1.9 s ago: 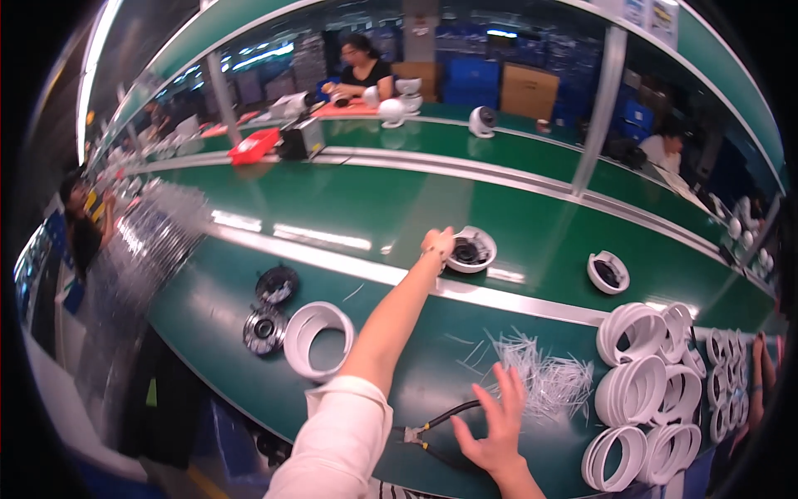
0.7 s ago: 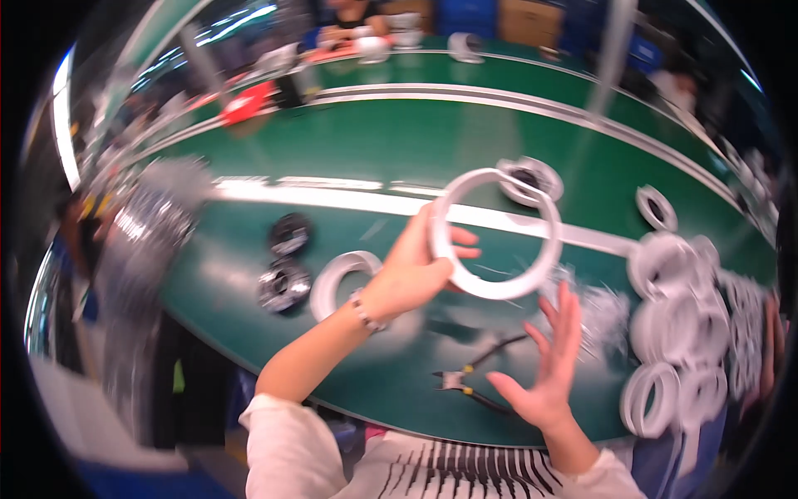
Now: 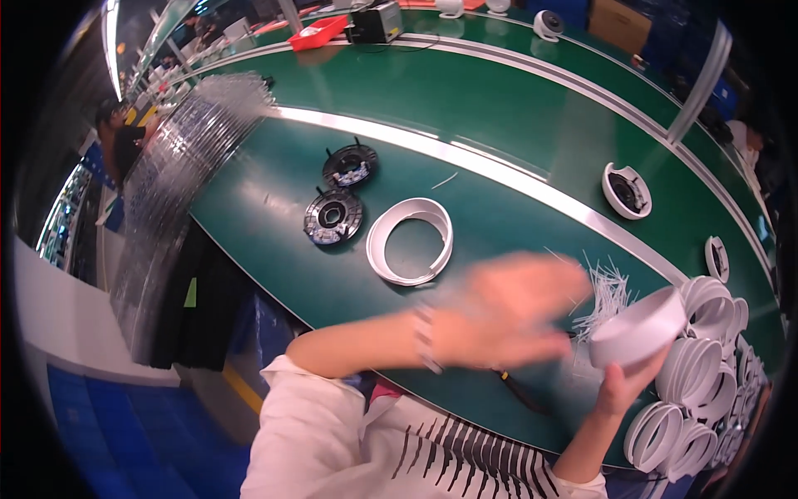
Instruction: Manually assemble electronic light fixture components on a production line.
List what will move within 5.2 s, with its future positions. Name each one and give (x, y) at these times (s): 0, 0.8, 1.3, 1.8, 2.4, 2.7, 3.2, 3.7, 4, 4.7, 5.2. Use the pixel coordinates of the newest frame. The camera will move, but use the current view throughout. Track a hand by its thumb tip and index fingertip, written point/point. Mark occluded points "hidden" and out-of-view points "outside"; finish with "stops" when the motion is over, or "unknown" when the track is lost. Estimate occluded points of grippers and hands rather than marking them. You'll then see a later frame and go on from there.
white plastic ring: (638, 328) (623, 335) (634, 330) (638, 325) (602, 303) (583, 310) (591, 303) (587, 308) (593, 307) (635, 222) (659, 209)
black disc with circuit board: (333, 217) (419, 190) (577, 271) (584, 272) (575, 298) (572, 304) (582, 299) (582, 307) (589, 304) (628, 219) (659, 210)
left hand: (546, 318)/(566, 256) (382, 215)/(371, 174) (540, 292)/(534, 248) (555, 301)/(549, 249) (555, 251)/(589, 271) (550, 251)/(585, 274) (551, 247)/(585, 265) (544, 232)/(594, 279) (569, 286)/(594, 284) (568, 162)/(575, 181) (530, 143)/(528, 135)
right hand: (616, 366)/(672, 313) (663, 378)/(633, 294) (670, 369)/(640, 298) (667, 364)/(653, 292) (543, 348)/(640, 282) (524, 368)/(626, 283) (528, 368)/(626, 277) (540, 365)/(613, 271) (525, 354)/(623, 288) (591, 362)/(627, 348) (586, 411)/(601, 402)

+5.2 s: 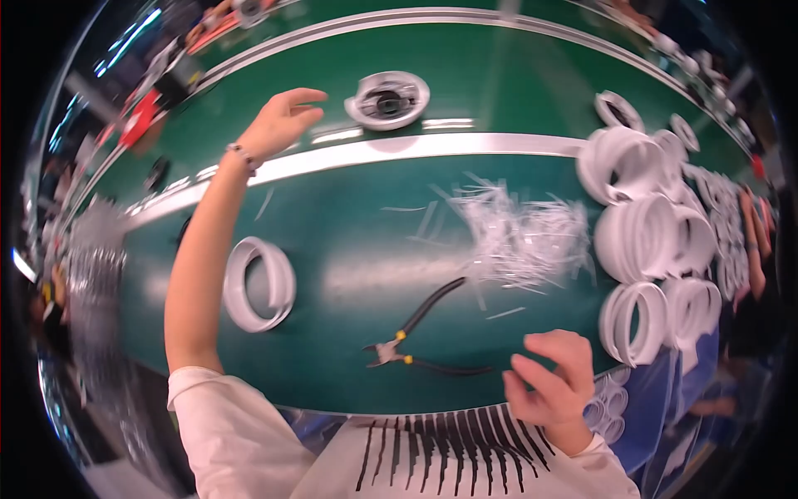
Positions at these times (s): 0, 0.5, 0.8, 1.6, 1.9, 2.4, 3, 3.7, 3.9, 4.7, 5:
white plastic ring: (258, 284) hidden hidden (252, 222) (415, 230) (439, 237) (412, 269) (441, 217) (414, 246) (402, 261) (439, 249)
black disc with circuit board: (194, 240) (194, 240) (194, 240) (194, 240) (194, 240) (194, 240) (208, 230) (415, 196) (400, 233) (405, 257) (447, 246)
left hand: (314, 116)/(316, 107) (255, 250)/(254, 238) (271, 250)/(268, 234) (227, 222)/(224, 191) (412, 282)/(411, 233) (406, 305)/(388, 232) (202, 230)/(174, 212) (409, 229)/(391, 176) (349, 175)/(422, 184) (339, 171)/(437, 196) (431, 223)/(466, 204)
right hand: (511, 365)/(514, 358) (416, 311)/(416, 297) (443, 268)/(447, 254) (311, 377)/(422, 238) (384, 284)/(450, 186) (414, 300)/(512, 166) (399, 331)/(502, 176) (404, 272)/(509, 168) (391, 309)/(484, 175) (399, 323)/(449, 185) (410, 305)/(493, 185)

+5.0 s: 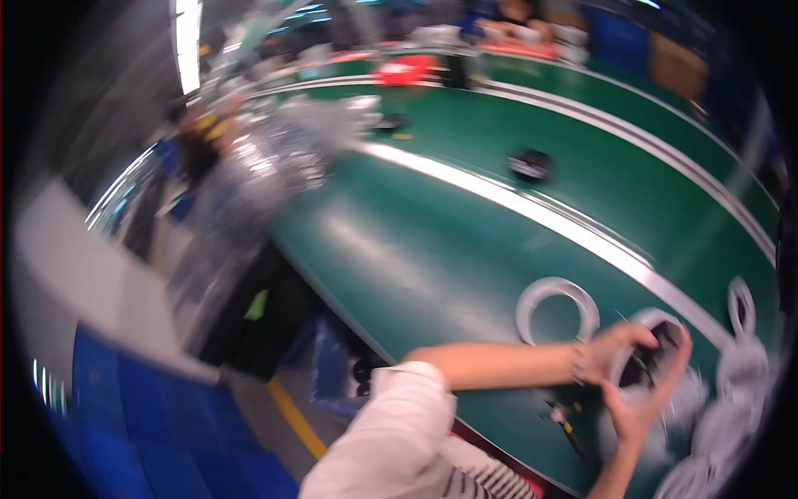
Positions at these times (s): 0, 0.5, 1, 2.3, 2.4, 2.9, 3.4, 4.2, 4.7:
white plastic ring: (648, 356) (653, 339) (638, 344) (680, 253) stops
black disc with circuit board: (648, 357) (650, 339) (637, 341) (680, 253) stops
white plastic ring: (557, 316) (557, 316) (557, 316) (557, 316) (557, 316) (557, 316) (550, 314) (567, 337) (599, 328)
black disc with circuit board: (530, 165) (530, 165) (530, 165) (530, 165) (530, 165) (587, 211) (512, 246) (516, 260) (558, 291)
left hand: (648, 338)/(664, 338) (646, 278)/(662, 308) (634, 291)/(629, 309) (633, 206)/(616, 201) (611, 183)/(598, 167) (567, 199)/(568, 190) (492, 241)/(499, 226) (501, 267)/(514, 232) (529, 307)/(541, 264)
right hand: (611, 381)/(685, 335) (661, 367)/(678, 354) (646, 372)/(651, 363) (616, 379)/(639, 357) (618, 382)/(640, 361) (581, 378)/(593, 366) (544, 356)/(542, 353) (546, 371)/(595, 297) (575, 352)/(631, 312)

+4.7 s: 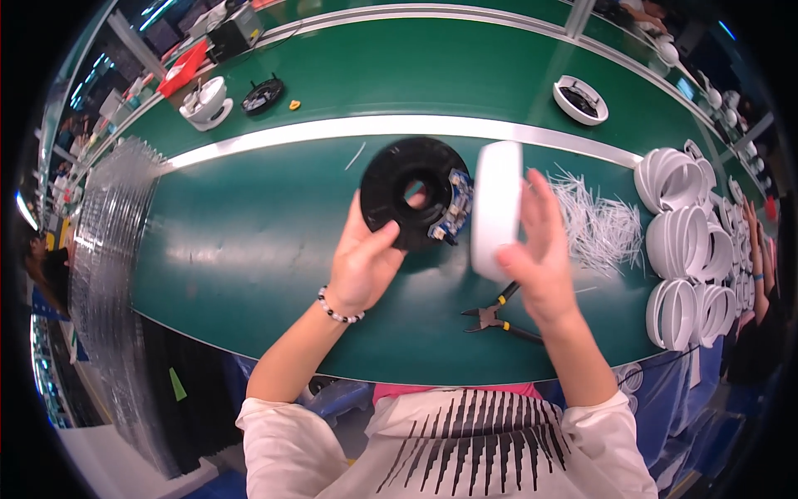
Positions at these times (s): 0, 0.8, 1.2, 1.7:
white plastic ring: (497, 210) (477, 240) (490, 247) (470, 261)
black disc with circuit board: (415, 193) (431, 238) (442, 240) (449, 254)
left hand: (397, 226)/(388, 170) (400, 189)/(475, 197) (427, 206)/(479, 200) (394, 202)/(482, 208)
right hand: (482, 252)/(526, 173) (471, 308)/(528, 172) (473, 313)/(534, 190) (477, 316)/(494, 199)

